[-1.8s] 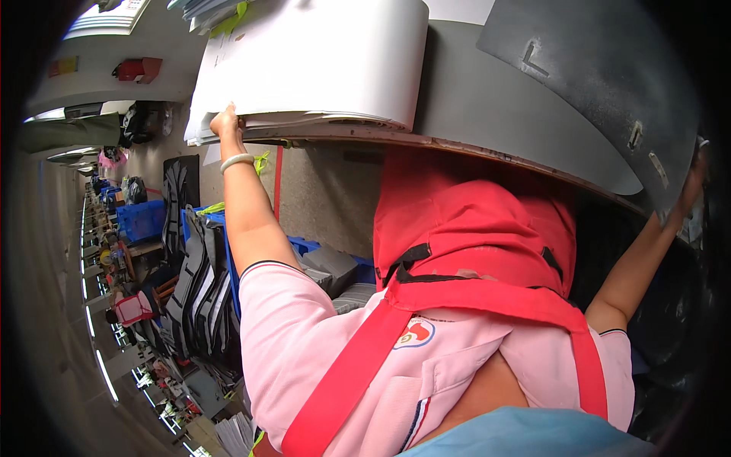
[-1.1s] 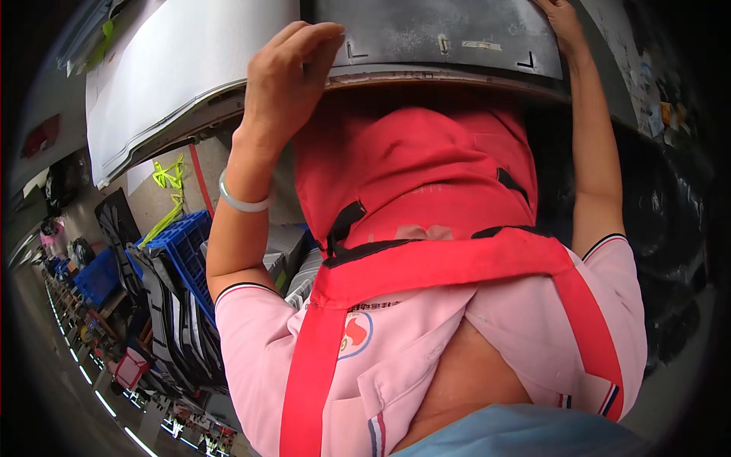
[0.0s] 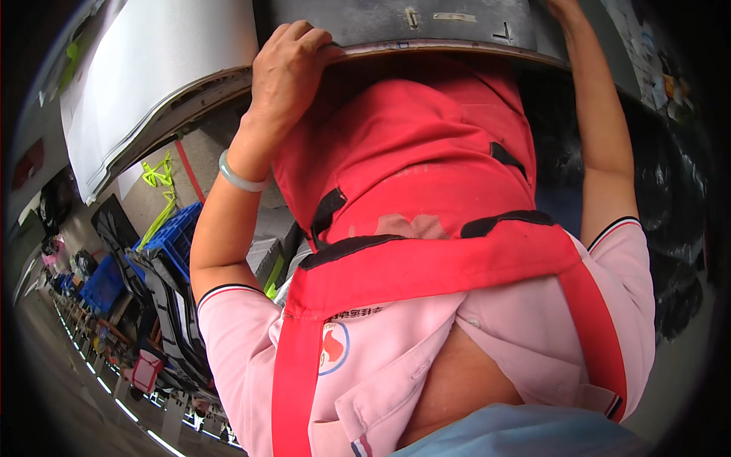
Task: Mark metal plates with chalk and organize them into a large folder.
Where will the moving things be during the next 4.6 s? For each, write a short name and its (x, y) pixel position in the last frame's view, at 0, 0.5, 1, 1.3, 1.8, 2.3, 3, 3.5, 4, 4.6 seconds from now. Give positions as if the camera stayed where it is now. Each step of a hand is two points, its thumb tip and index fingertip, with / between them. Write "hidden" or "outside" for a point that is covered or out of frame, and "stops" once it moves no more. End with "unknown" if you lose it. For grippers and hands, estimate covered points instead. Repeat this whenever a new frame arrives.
dark gray template plate with L-shaped slots: (405, 11) (390, 7) outside outside stops
white chalk piece: hidden hidden outside outside (500, 34) (518, 31) outside outside outside outside
left hand: (336, 50)/(327, 41) (333, 50)/(321, 43) (437, 4)/(434, 5) (437, 1)/outside outside outside (434, 8)/outside (434, 8)/outside (444, 9)/outside (450, 10)/outside
right hand: outside outside outside outside (508, 34)/(506, 27) (512, 28)/(513, 21) outside outside outside outside

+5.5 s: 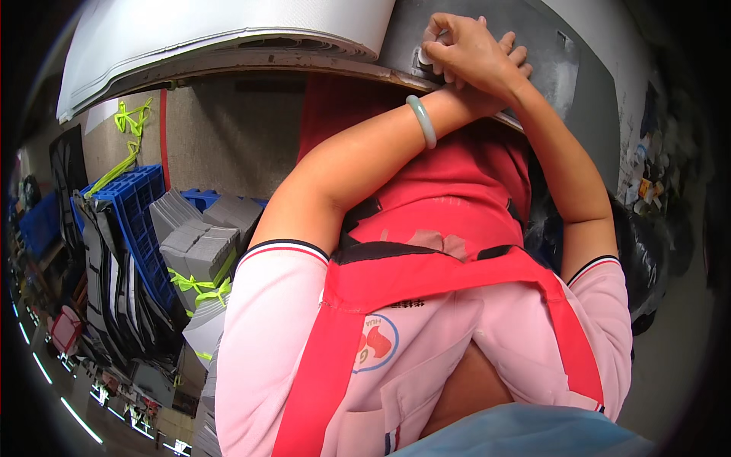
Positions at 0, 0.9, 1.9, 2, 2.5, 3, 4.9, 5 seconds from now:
dark gray template plate with L-shaped slots: (503, 29) (503, 29) (489, 48) (493, 46) (499, 55) (567, 43) (605, 96) (607, 99)
white chalk piece: (424, 54) (414, 61) hidden hidden hidden (664, 115) (667, 126) (667, 127)
large gray sheet with white back: (596, 109) (596, 109) (596, 109) (596, 109) (596, 109) (470, 56) (466, 20) (473, 22)
left hand: (519, 88)/(528, 65) (521, 84)/(525, 60) (520, 125)/(541, 121) (503, 131)/(517, 121) (472, 90)/(479, 80) (578, 67)/(593, 60) (472, 65)/(462, 63) (489, 64)/(474, 55)
right hand: (422, 45)/(428, 47) (421, 59)/(426, 48) (586, 58)/(578, 52) (605, 62)/(594, 51) (613, 72)/(594, 54) (658, 114)/(643, 89) (657, 128)/(648, 111) (657, 128)/(647, 111)

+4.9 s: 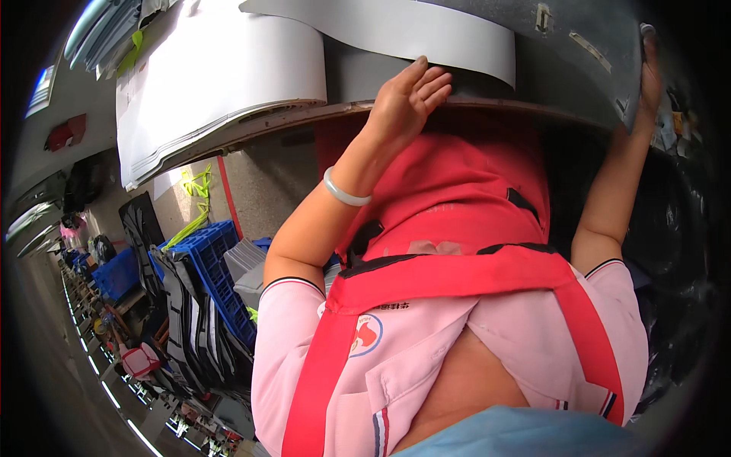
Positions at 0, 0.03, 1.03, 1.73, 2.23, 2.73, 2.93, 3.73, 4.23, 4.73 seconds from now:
dark gray template plate with L-shaped slots: (577, 34) (581, 37) (447, 53) (446, 70) (446, 76) (440, 69) (441, 69) (474, 64) stops
white chalk piece: hidden hidden hidden hidden hidden hidden hidden (543, 25) (526, 95) (539, 90)
large gray sheet with white back: (400, 32) (405, 30) (237, 72) stops
left hand: (422, 68)/(430, 69) (437, 59)/(436, 57) (431, 101)/(436, 83) (397, 95)/(394, 77) (393, 95)/(396, 83) unknown
right hand: (641, 38)/(625, 26) (641, 38)/(625, 26) (529, 14)/(528, 18) (526, 22)/(527, 24) (525, 23)/(526, 26) (523, 24)/(524, 26) (523, 24)/(524, 26) (542, 31)/(544, 27) (530, 96)/(530, 89) (534, 88)/(535, 83)

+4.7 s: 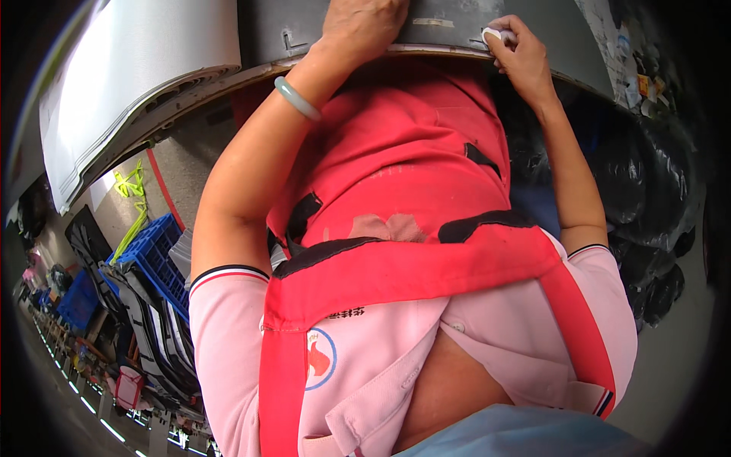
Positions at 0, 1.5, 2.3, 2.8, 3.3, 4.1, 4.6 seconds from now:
white chalk piece: (492, 35) outside outside outside (307, 29) (303, 40) outside
left hand: (403, 4)/outside (406, 14)/outside (417, 15)/outside (417, 14)/outside (412, 6)/outside (425, 6)/outside (411, 7)/outside
right hand: (487, 34)/(487, 29) outside outside outside (298, 23)/(307, 20) (307, 36)/(309, 25) outside

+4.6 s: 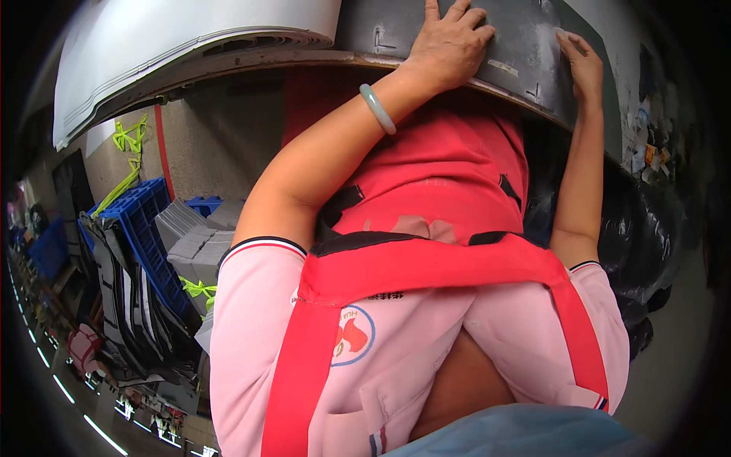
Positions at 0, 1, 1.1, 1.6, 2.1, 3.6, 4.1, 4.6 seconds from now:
dark gray template plate with L-shaped slots: (485, 21) (564, 71) (568, 74) (533, 59) (563, 63) (481, 20) (469, 36) (466, 45)
large gray sheet with white back: (611, 103) (611, 103) (611, 103) (611, 103) (611, 103) (191, 2) outside outside
left hand: (486, 45)/(488, 29) (455, 69)/(463, 54) (455, 67)/(461, 53) (451, 63)/(457, 54) (494, 66)/(504, 65) (95, 59)/(66, 76) (398, 46)/(401, 20) (386, 54)/(385, 39)
right hand: (557, 34)/(558, 33) (603, 39)/(584, 21) (599, 36)/(579, 20) (601, 43)/(589, 28) (612, 41)/(596, 32) (586, 37)/(577, 29) (549, 23)/(548, 25) (547, 27)/(546, 29)

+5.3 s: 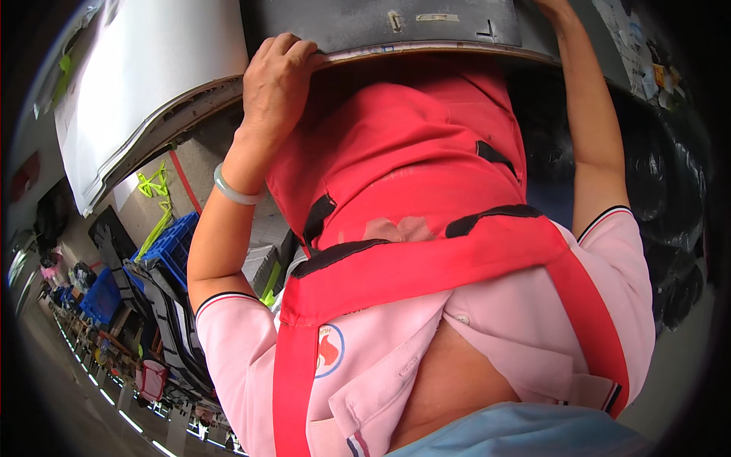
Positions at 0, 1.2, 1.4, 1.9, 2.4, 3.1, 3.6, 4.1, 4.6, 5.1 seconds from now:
dark gray template plate with L-shaped slots: (383, 16) outside outside stops
white chalk piece: hidden outside outside (484, 31) (500, 26) outside outside outside outside outside
left hand: (320, 57)/(311, 50) (422, 10)/(416, 8) (414, 1)/outside (414, 1)/outside outside (414, 12)/outside (414, 14)/outside (421, 11)/outside (430, 14)/outside (433, 14)/outside
right hand: outside outside outside (492, 32)/(488, 25) (498, 24)/(497, 25) outside outside outside outside outside

